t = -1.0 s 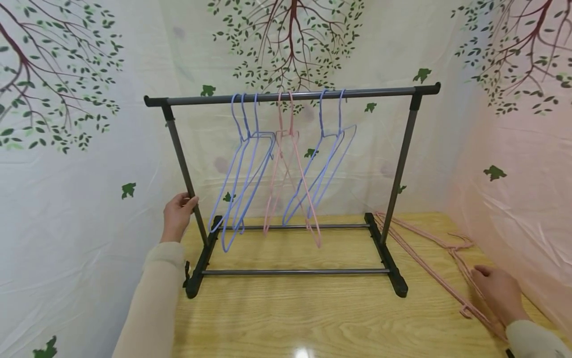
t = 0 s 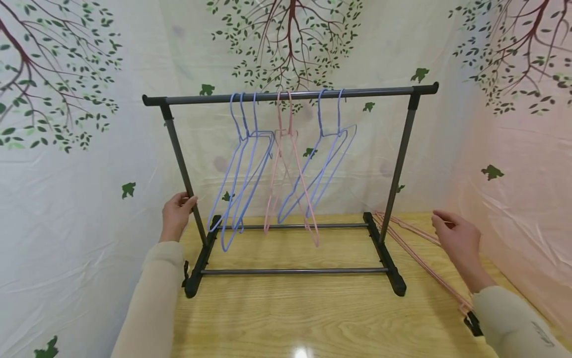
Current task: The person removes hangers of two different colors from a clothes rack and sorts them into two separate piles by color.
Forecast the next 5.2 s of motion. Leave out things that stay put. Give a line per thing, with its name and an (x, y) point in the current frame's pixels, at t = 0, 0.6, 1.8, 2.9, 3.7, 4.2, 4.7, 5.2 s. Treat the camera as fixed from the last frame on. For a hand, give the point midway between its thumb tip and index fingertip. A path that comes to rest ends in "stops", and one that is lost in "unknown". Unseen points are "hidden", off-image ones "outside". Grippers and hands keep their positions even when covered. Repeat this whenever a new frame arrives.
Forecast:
pink hanger: (279, 177) (279, 177) (279, 177) (280, 171) (286, 177) (292, 174) (294, 168) (302, 168)
right hand: (434, 214) (389, 184) (269, 156) (277, 171) (287, 168) (297, 165) (303, 163) (314, 173)

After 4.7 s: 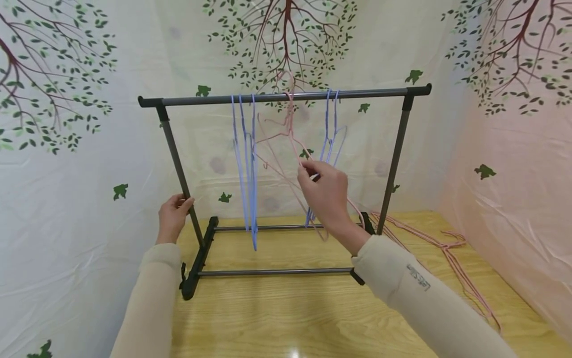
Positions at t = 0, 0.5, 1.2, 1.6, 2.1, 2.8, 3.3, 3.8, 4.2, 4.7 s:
pink hanger: (291, 169) (299, 169) (313, 177) (326, 181) (350, 174) (389, 136) (433, 117) (465, 127) (482, 144) (466, 183)
right hand: (300, 164) (311, 174) (334, 195) (353, 204) (377, 199) (416, 174) (460, 158) (489, 160) (501, 169) (484, 197)

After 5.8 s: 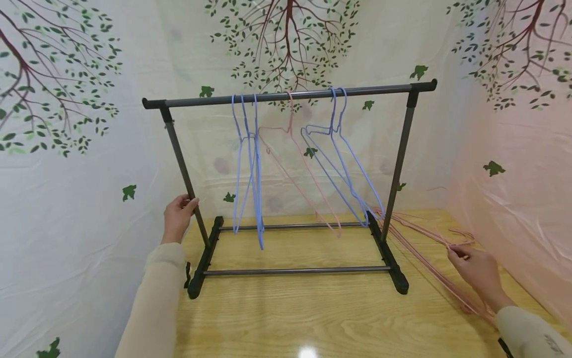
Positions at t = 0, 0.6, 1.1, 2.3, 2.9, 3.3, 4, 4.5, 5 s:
right hand: (449, 251) (474, 256) (471, 243) (414, 172) (373, 146) (330, 140) (298, 161) (302, 173) (305, 168)

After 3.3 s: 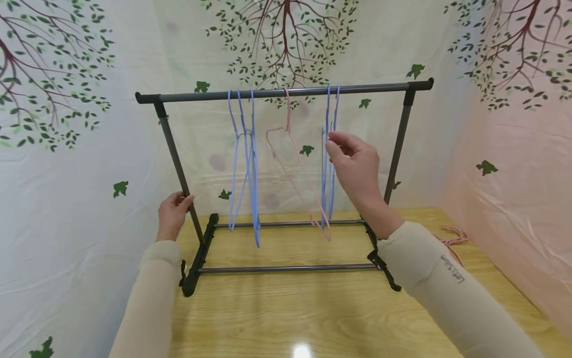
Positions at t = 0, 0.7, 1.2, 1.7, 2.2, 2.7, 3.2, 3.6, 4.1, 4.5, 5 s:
pink hanger: (296, 173) (296, 173) (294, 174) (293, 167) (299, 168) (312, 166) (329, 168) (350, 175) (379, 171) (410, 151) (444, 139)
right hand: (328, 139) (296, 159) (299, 171) (302, 166) (311, 173) (332, 180) (362, 190) (389, 202) (422, 199) (450, 185) (479, 181)

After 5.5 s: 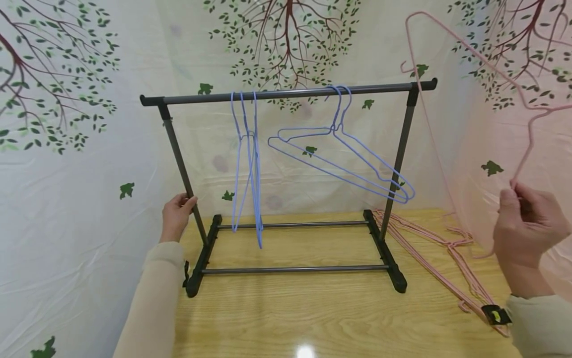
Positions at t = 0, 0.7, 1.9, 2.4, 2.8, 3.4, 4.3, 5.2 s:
pink hanger: (478, 141) (513, 159) (440, 257) (441, 259) (441, 258) (442, 258) (429, 253) (429, 253)
left hand: (196, 194) (196, 195) (196, 194) (195, 194) (196, 194) (195, 193) (196, 194) (180, 188)
right hand: (510, 184) (533, 192) (458, 252) (459, 260) (471, 257) (463, 238) (428, 174) (397, 153)

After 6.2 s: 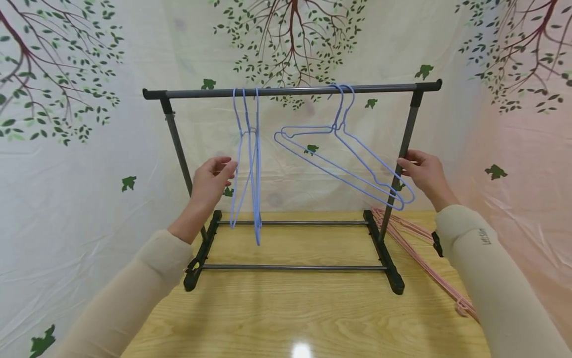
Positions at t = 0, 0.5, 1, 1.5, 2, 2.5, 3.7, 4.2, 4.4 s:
blue hanger: (241, 172) (241, 172) (238, 173) (231, 167) (220, 174) (215, 189) (222, 231) (247, 246) (258, 252)
left hand: (236, 160) (242, 162) (238, 163) (227, 161) (215, 176) (199, 192) (206, 239) (224, 255) (233, 259)

